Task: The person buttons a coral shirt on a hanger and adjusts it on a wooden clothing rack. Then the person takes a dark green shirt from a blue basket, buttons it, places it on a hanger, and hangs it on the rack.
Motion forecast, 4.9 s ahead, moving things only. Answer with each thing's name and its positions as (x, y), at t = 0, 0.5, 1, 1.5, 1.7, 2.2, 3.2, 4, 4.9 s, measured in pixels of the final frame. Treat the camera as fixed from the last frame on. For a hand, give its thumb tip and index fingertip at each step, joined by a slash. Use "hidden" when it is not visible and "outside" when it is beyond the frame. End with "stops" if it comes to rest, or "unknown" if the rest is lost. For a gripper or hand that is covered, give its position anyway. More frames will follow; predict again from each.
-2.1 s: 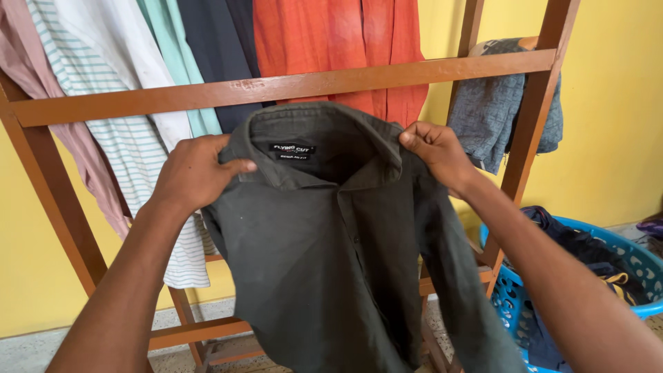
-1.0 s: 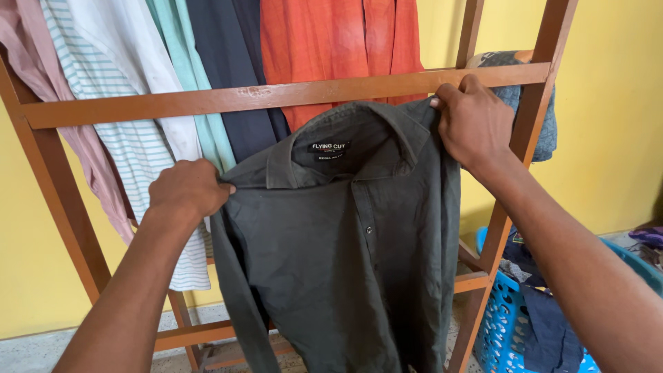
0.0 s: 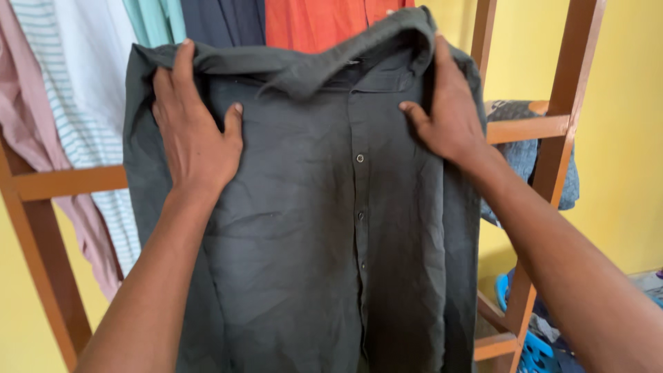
dark green shirt: (321, 228) (328, 232) (324, 240) (326, 238) (324, 236) (346, 238) (329, 233) stops
left hand: (233, 108)/(184, 48) (257, 134)/(244, 132) (261, 134)/(238, 142) (257, 129)/(236, 140) (245, 126)/(241, 130) (239, 123)/(237, 132) (179, 138)/(176, 137) (156, 124)/(150, 133) (212, 147)/(201, 147)
right hand: (403, 103)/(443, 33) (386, 123)/(386, 133) (402, 99)/(398, 104) (439, 150)/(461, 116) (455, 132)/(461, 111) (440, 96)/(447, 90) (372, 119)/(396, 142) (372, 118)/(395, 140) (377, 119)/(393, 134)

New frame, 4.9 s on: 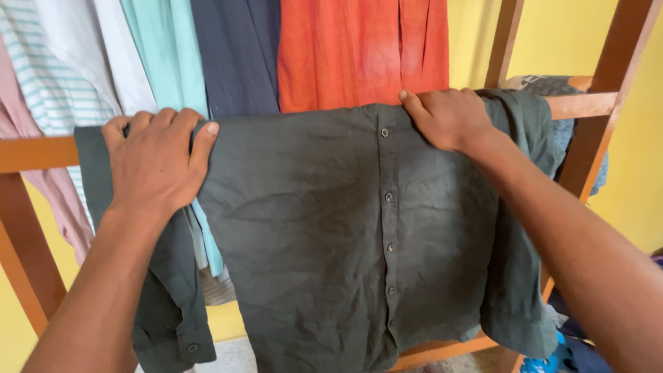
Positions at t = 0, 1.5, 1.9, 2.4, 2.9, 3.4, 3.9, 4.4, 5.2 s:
dark green shirt: (342, 228) (330, 222) (334, 208) (332, 214) (329, 214) (332, 217) (336, 220) stops
left hand: (211, 126)/(198, 125) (234, 181)/(211, 141) (337, 275)/(341, 263) (363, 294)/(359, 280) (369, 287)/(363, 285) (374, 281)/(373, 274) (372, 296)/(377, 267) (371, 302)/(373, 254) (369, 285)/(364, 267)
right hand: (405, 98)/(420, 117) (430, 135)/(449, 92) (394, 248)/(399, 226) (375, 289)/(377, 273) (374, 315)/(377, 291) (371, 302)/(384, 293) (379, 292)/(387, 292) (377, 286)/(389, 263) (375, 284)/(379, 279)

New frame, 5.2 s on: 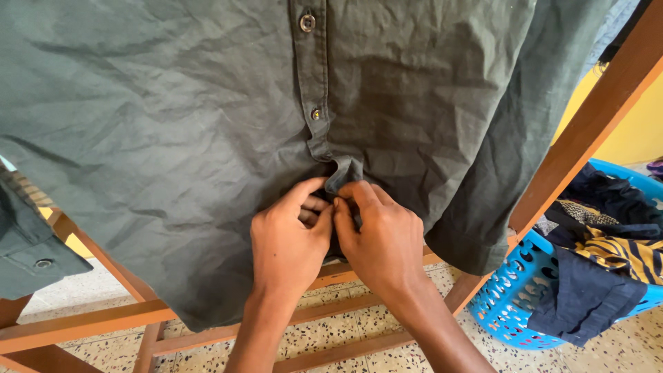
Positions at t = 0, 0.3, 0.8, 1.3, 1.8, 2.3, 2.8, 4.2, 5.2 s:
left hand: (331, 204)/(325, 177) (326, 204)/(324, 197) (326, 211)/(325, 194) (325, 215)/(326, 201) (324, 210)/(322, 204) (321, 215)/(321, 211) (323, 206)/(312, 214) (311, 204)/(310, 200) (311, 216)/(313, 183)
right hand: (340, 203)/(347, 195) (337, 210)/(348, 203) (341, 210)/(350, 207) (346, 208)/(349, 210) (339, 207)/(342, 204) (341, 211)/(334, 209) (330, 212)/(335, 212) (322, 216)/(324, 215) (330, 215)/(329, 214)

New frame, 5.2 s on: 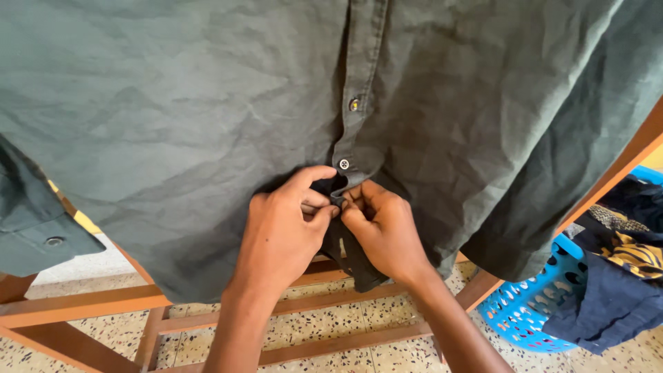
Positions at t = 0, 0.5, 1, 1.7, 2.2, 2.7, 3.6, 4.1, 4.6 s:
left hand: (330, 207)/(333, 173) (339, 200)/(337, 192) (345, 197)/(345, 185) (328, 239)/(337, 230) (327, 248)/(347, 246) (341, 222)/(343, 204) (341, 215)/(341, 203) (339, 202)/(337, 192) (339, 197)/(332, 191)
right hand: (348, 207)/(346, 206) (351, 196)/(361, 193) (376, 183)/(375, 193) (344, 202)/(364, 182) (353, 188)/(365, 183) (357, 190)/(358, 183) (347, 194)/(356, 187) stops

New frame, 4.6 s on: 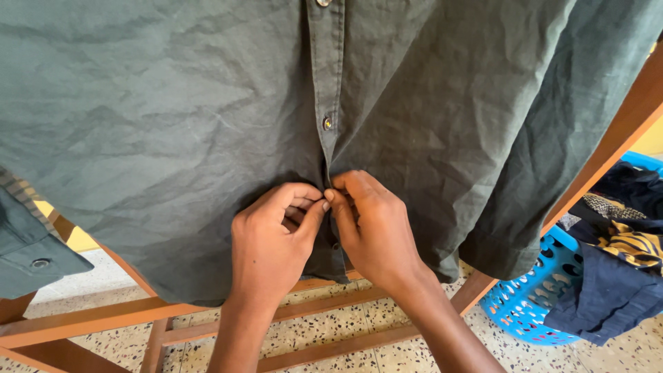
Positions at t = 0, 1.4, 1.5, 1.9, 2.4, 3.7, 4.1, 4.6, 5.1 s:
dark green shirt: (290, 93) (290, 90) (288, 91) (286, 89) (286, 90) (288, 94) (287, 89) (290, 105) (275, 118)
left hand: (323, 200)/(316, 194) (322, 201)/(310, 203) (321, 202)/(309, 205) (306, 194)/(302, 201) (312, 204)/(304, 207) (316, 202)/(310, 206) (246, 191)/(241, 192) (296, 204)/(290, 185) (301, 189)/(275, 154)
right hand: (332, 192)/(337, 187) (337, 183)/(338, 199) (338, 185)/(338, 200) (325, 194)/(336, 204) (327, 191)/(338, 203) (335, 191)/(340, 199) (395, 165)/(399, 158) (377, 217)/(360, 208) (351, 253)/(341, 243)

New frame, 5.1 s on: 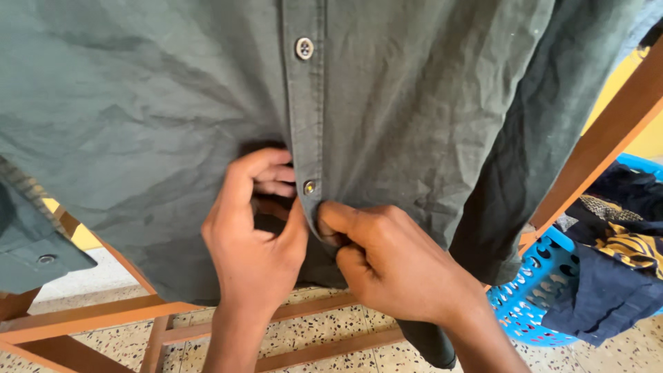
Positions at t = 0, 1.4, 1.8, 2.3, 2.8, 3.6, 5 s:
dark green shirt: (280, 119) (284, 118) (280, 113) (276, 105) (279, 112) (274, 88) (190, 62)
left hand: (304, 188)/(280, 154) (313, 208)/(310, 199) (307, 200)/(307, 184) (313, 200)/(311, 187) (313, 189)/(309, 175) (229, 165)/(236, 168) (245, 286)/(225, 287)
right hand: (352, 251)/(343, 242) (337, 190)/(351, 177) (342, 201)/(346, 192) (326, 194)/(349, 183) (336, 191)/(350, 191) (405, 155)/(403, 159) (282, 137)/(300, 96)

